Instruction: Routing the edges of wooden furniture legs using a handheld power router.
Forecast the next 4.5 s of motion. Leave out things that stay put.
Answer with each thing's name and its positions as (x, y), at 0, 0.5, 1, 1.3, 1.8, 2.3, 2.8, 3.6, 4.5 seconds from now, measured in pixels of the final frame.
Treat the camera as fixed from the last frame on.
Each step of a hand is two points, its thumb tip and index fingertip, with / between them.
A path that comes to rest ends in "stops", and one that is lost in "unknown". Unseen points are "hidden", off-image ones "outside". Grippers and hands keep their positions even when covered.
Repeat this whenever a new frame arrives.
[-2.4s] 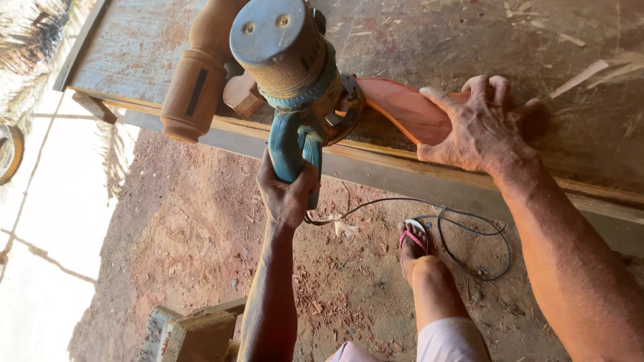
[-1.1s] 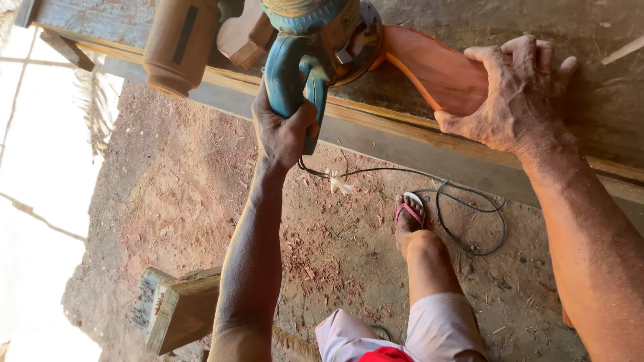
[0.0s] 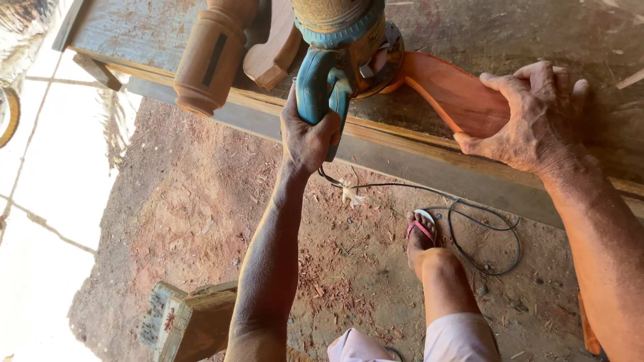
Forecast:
blue handheld power router: (340, 48) (342, 46) (344, 44) (343, 43) (345, 45) (347, 47) (347, 50) (344, 53) (345, 61)
left hand: (334, 115)/(328, 85) (336, 114)/(330, 84) (337, 114)/(332, 84) (339, 114)/(332, 85) (339, 116)/(334, 76) (340, 119)/(335, 85) (340, 122)/(336, 87) (340, 128)/(336, 97) (342, 140)/(335, 93)

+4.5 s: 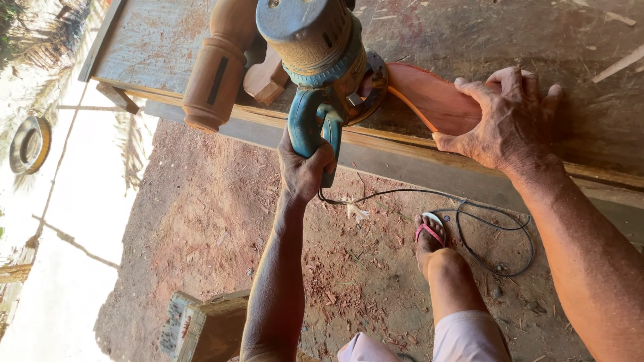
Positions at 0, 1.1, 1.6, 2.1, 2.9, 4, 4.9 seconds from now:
blue handheld power router: (323, 76) (324, 83) (325, 85) (327, 87) (331, 87) (339, 88) (349, 88)
left hand: (326, 148)/(317, 106) (331, 154)/(322, 123) (334, 156)/(325, 123) (336, 158)/(327, 123) (341, 164)/(331, 127) (345, 164)/(338, 128) (351, 160)/(342, 133)

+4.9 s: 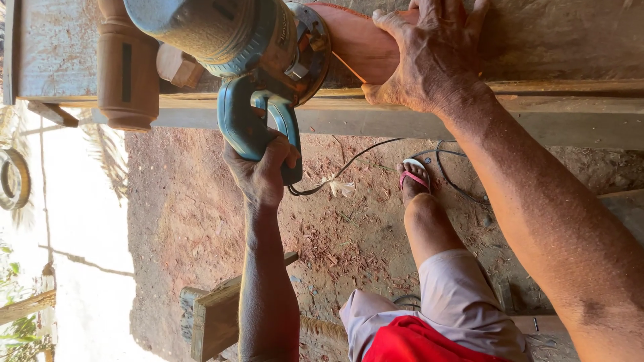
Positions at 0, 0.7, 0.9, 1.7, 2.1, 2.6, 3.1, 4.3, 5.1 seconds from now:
blue handheld power router: (250, 58) (253, 52) (254, 52) (258, 49) (258, 50) (262, 52) (264, 53) (260, 56) (246, 34)
curved reddish wooden furniture leg: (354, 40) (358, 37) (359, 37) (361, 37) (362, 41) (365, 46) (367, 56) (360, 55) (375, 49)
left hand: (280, 138)/(262, 111) (282, 134)/(267, 104) (283, 131)/(266, 101) (285, 130)/(269, 100) (287, 130)/(272, 102) (290, 130)/(273, 98) (292, 129)/(273, 95) (289, 129)/(264, 84) (303, 119)/(266, 81)
right hand: (370, 98)/(381, 16) (378, 96)/(386, 19) (386, 100)/(393, 29) (421, 134)/(428, 89) (377, 89)/(377, 22) (363, 89)/(358, 28) (359, 24)/(322, 49) (361, 101)/(351, 29) (378, 97)/(392, 29)

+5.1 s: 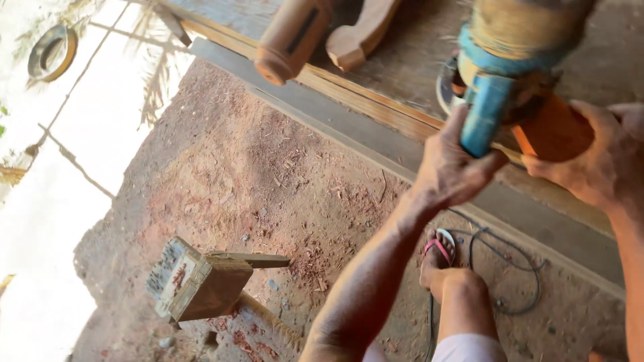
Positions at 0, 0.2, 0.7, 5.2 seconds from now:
blue handheld power router: (508, 60) (523, 60) (546, 60) (599, 96)
curved reddish wooden furniture leg: (550, 126) (576, 130) (620, 136) outside
left hand: (501, 152)/(487, 105) (520, 154)/(504, 112) (562, 166)/(538, 112) (590, 225)/(566, 155)
right hand: (528, 165)/(575, 118) (537, 158)/(578, 118) (570, 158)/(581, 117) (585, 186)/outside

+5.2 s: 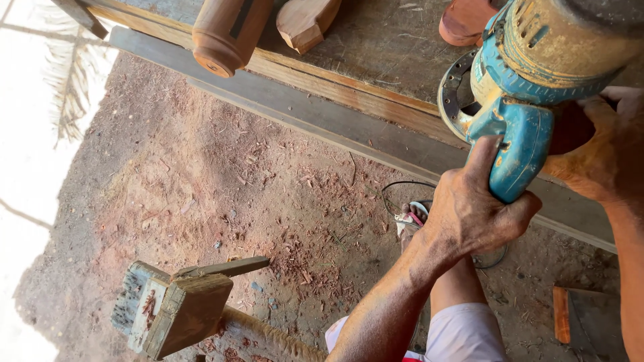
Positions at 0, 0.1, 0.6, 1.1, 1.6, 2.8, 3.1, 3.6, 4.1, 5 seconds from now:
blue handheld power router: (533, 80) (530, 80) (519, 65) (512, 64) (500, 50) (484, 31) (483, 31) (467, 30) (461, 28) (446, 23)
curved reddish wooden furniture leg: (565, 123) (562, 123) (546, 120) (522, 127) (512, 116) (512, 113) (508, 112) (510, 112) stops
left hand: (534, 202)/(508, 138) (528, 196)/(504, 136) (522, 175)/(494, 131) (498, 157)/(486, 103) (472, 123)/(473, 86) (455, 111)/(453, 77) (457, 111)/(454, 74) (445, 112)/(439, 78) (437, 111)/(434, 78) (424, 107)/(421, 74)
right hand: (518, 160)/(574, 102) (516, 162)/(578, 105) (510, 161)/(573, 103) (491, 168)/(555, 109) (481, 158)/(558, 98) (474, 166)/(556, 102) (475, 168)/(550, 103) (477, 166)/(552, 105) (478, 166)/(552, 106) (483, 167)/(552, 108)

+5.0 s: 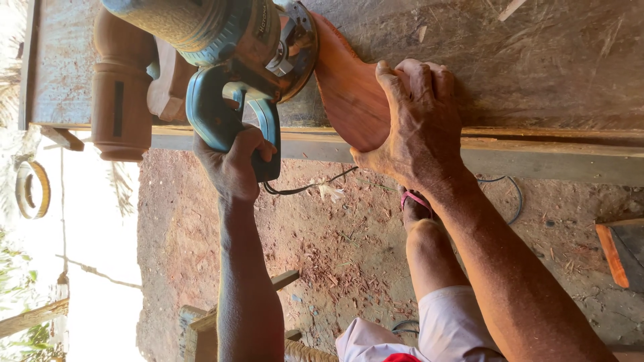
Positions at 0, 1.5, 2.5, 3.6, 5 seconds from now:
blue handheld power router: (221, 52) (222, 50) (220, 48) (223, 39) (222, 55)
left hand: (253, 130)/(236, 103) (247, 126)/(231, 101) (246, 124)/(231, 97) (242, 111)/(228, 85) (260, 136)/(239, 92)

